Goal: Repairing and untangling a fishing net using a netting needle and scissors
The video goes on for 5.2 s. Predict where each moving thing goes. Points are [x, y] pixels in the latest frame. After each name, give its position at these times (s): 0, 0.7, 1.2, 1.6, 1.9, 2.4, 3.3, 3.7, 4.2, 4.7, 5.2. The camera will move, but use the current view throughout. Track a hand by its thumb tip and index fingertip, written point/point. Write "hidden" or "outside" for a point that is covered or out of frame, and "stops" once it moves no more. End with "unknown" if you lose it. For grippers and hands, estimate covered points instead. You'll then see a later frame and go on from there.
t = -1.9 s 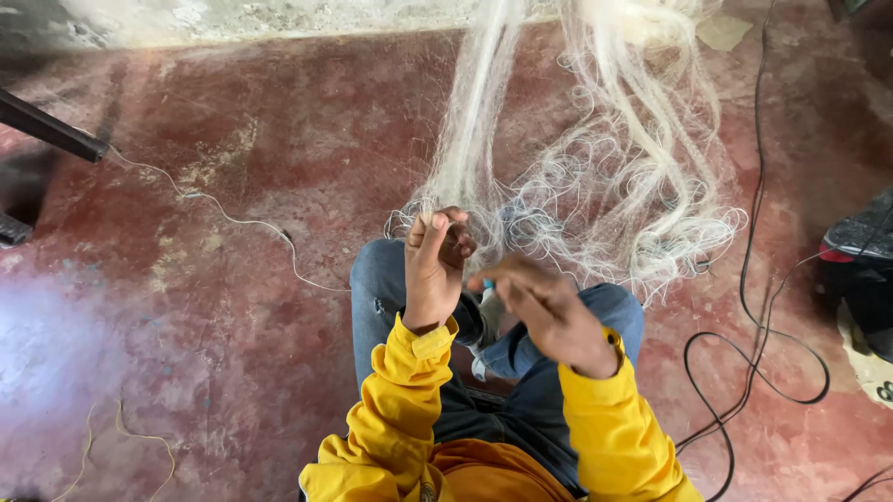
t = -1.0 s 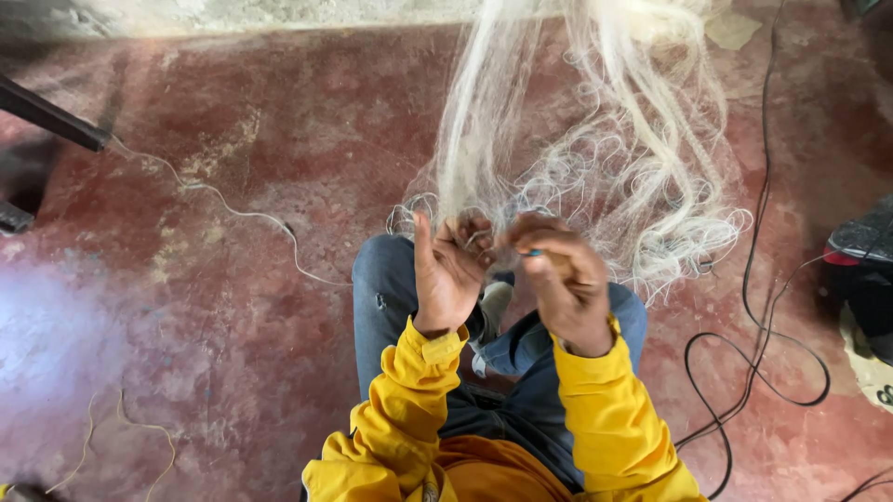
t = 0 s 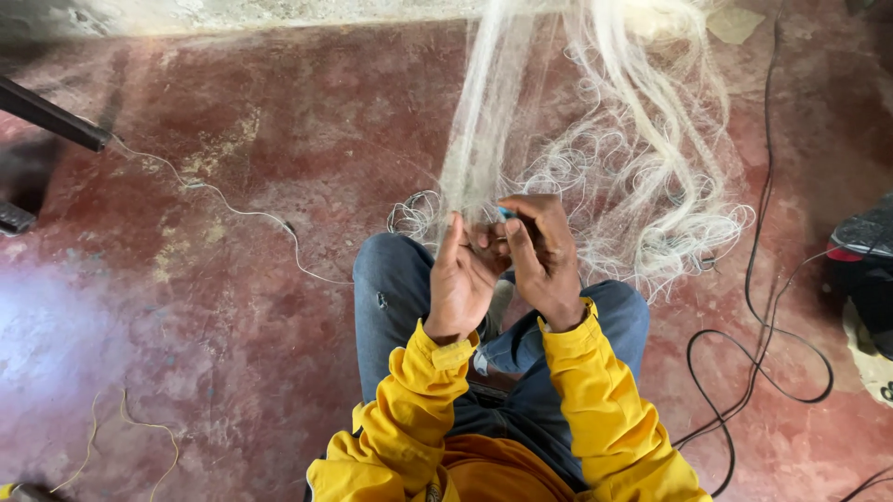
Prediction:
blue netting needle: [504, 215] [539, 261] [661, 207] [538, 262] [496, 256] [477, 263] [438, 262] [438, 261] [445, 263] [452, 268] [458, 268]
left hand: [449, 214]/[476, 242] [499, 231]/[466, 244] [495, 227]/[460, 246] [487, 233]/[470, 240] [485, 243]/[497, 239] [462, 233]/[479, 242] [419, 228]/[436, 238] [420, 230]/[436, 242] [426, 231]/[445, 240] [433, 233]/[453, 246] [444, 237]/[458, 245]
right hand: [510, 219]/[496, 204] [522, 274]/[515, 275] [648, 206]/[631, 215] [543, 267]/[511, 255] [498, 268]/[499, 251] [518, 298]/[530, 265] [605, 437]/[611, 394] [610, 436]/[612, 396] [606, 430]/[622, 453] [598, 454]/[608, 431] [602, 467]/[591, 438]

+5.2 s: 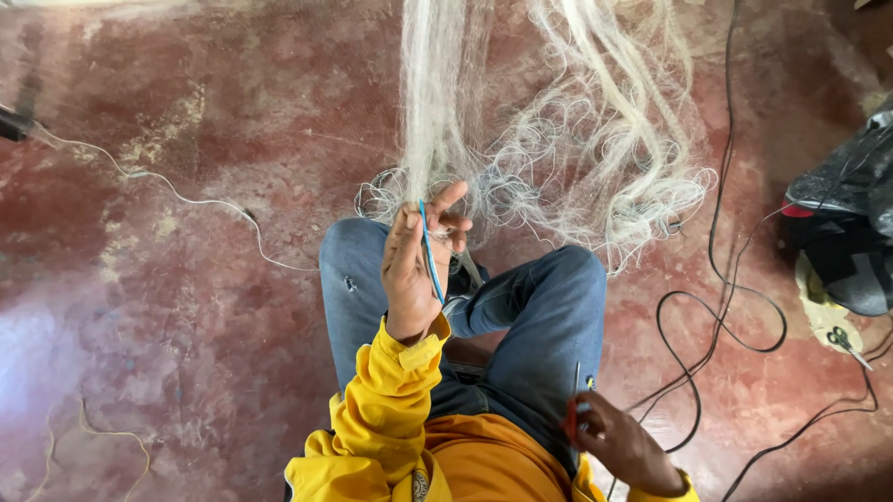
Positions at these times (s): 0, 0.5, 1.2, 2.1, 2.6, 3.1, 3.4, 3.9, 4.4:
blue netting needle: [431, 255] [442, 258] [441, 261] [436, 256] [451, 253] [444, 250] [432, 249] [425, 247] [412, 246]
red-handled scissors: [573, 410] [524, 255] [503, 222] [553, 297] [595, 409] [595, 413] [585, 408] [587, 407] [588, 426]
white fishing net: [435, 132] [420, 135] [413, 132] [416, 137] [440, 136] [445, 135] [431, 136] [417, 138] [412, 141]
left hand: [413, 223]/[429, 231] [434, 229]/[446, 243] [433, 230]/[446, 249] [422, 218]/[438, 235] [436, 219]/[450, 234] [428, 219]/[442, 232] [414, 218]/[429, 229] [404, 216]/[419, 230] [392, 215]/[408, 222]
right hand: [579, 437]/[568, 411] [521, 274]/[529, 233] [511, 229]/[509, 193] [548, 323]/[559, 278] [597, 433]/[597, 393] [591, 433]/[600, 395] [580, 423]/[593, 382] [583, 423]/[594, 376] [581, 439]/[596, 395]

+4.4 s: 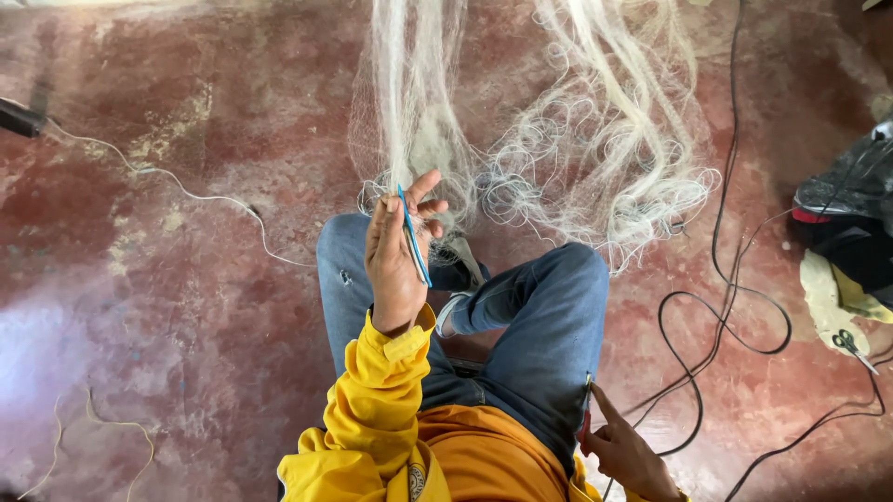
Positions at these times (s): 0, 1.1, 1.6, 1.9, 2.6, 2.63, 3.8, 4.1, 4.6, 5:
blue netting needle: [413, 237] [447, 245] [478, 225] [478, 238] [492, 203] [485, 203] [659, 313] [650, 312] stops
red-handled scissors: [586, 417] [577, 386] stops
white fishing net: [413, 132] [430, 128] [426, 129] [426, 127] [414, 116] [412, 116] [405, 114] [410, 113] [411, 127] [414, 132]
left hand: [393, 206]/[409, 213] [433, 216]/[451, 224] [479, 230]/[489, 220] [472, 225]/[491, 230] [425, 233]/[441, 228] [422, 234]/[438, 228] [305, 227]/[309, 211] [296, 228]/[302, 213] [253, 224]/[256, 207] [220, 228]/[221, 207]
right hand: [579, 430]/[594, 387] [591, 371]/[611, 389] [510, 296]/[495, 266] [484, 273]/[464, 261] [472, 205]/[459, 186] [468, 207]/[454, 189] [639, 308]/[629, 301] [631, 307]/[616, 301] stops

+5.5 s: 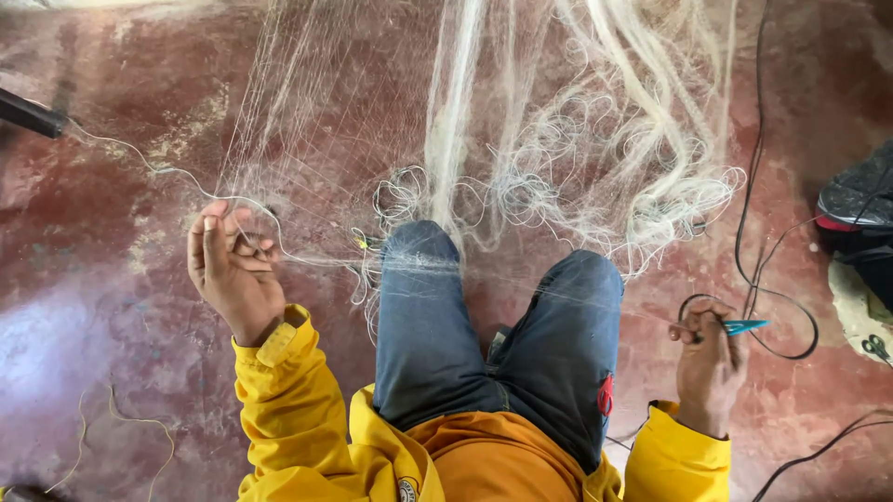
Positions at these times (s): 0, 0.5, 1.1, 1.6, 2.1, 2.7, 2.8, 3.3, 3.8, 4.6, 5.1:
blue netting needle: [738, 326] [723, 338] [681, 334] [650, 335] [580, 322] [539, 260] [562, 272] [605, 316] [610, 325] [562, 336] [478, 354]
white fishing net: [444, 139] [451, 141] [467, 140] [463, 135] [467, 139] [447, 136] [447, 141] [447, 139] [454, 125] [468, 123] [468, 127]
left hand: [205, 224]/[211, 207] [227, 219]/[224, 193] [337, 243]/[337, 221] [471, 255]/[464, 221] [466, 272]/[475, 285] [365, 277]/[383, 283] [356, 273]/[373, 275] [357, 265]/[374, 263] [346, 269]/[354, 265] [322, 268]/[330, 265] [371, 285]/[366, 277]
right hand: [708, 316]/[700, 309] [688, 332]/[681, 321] [651, 326]/[639, 317] [621, 329]/[607, 319] [549, 311]/[526, 287] [519, 264]/[497, 257] [541, 275]/[522, 275] [583, 313]/[564, 310] [589, 323]/[574, 328] [543, 338]/[527, 330] [462, 361]/[447, 327]

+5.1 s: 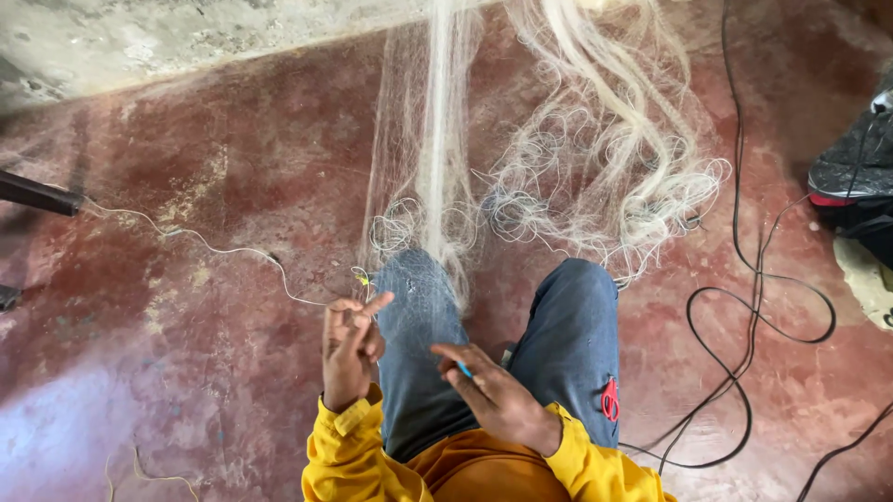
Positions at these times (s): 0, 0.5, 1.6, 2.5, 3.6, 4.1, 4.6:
blue netting needle: [465, 370] [429, 374] [472, 309] [465, 382] [489, 342] [456, 282] [451, 361]
white fishing net: [430, 160] [433, 173] [422, 183] [430, 178] stops
left hand: [361, 316]/[355, 309] [385, 342]/[366, 316] [304, 326]/[290, 311] [326, 318]/[321, 297] [327, 344]/[319, 312] [296, 354]/[299, 320] [263, 332]/[276, 295]
right hand: [450, 377]/[433, 347] [417, 381]/[395, 349] [464, 321]/[454, 311] [457, 386]/[440, 362] [471, 344]/[442, 332] [446, 286]/[432, 268] [446, 363]/[422, 344]

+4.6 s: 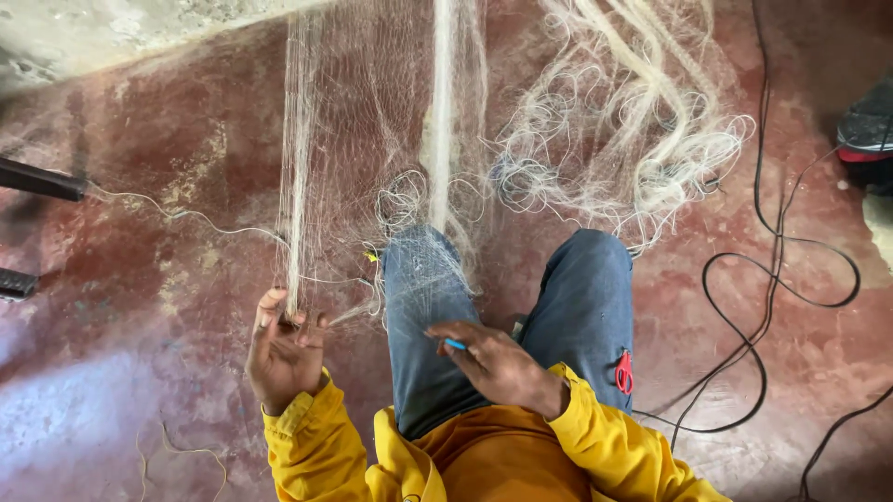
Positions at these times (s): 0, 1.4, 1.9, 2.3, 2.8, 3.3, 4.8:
blue netting needle: [455, 344] [469, 284] [448, 278] [430, 337] [406, 369] [489, 247] [463, 243]
left hand: [265, 319]/[275, 282] [320, 343]/[314, 306] [293, 335]/[301, 300] [335, 319]/[330, 291] [373, 330]/[356, 299] [341, 347]/[335, 304] [352, 346]/[343, 307]
right hand: [451, 346]/[425, 327] [448, 300]/[426, 276] [443, 287]/[426, 270] [427, 341]/[401, 314] [402, 376]/[377, 340] [470, 249]/[449, 237] [450, 247]/[443, 221]

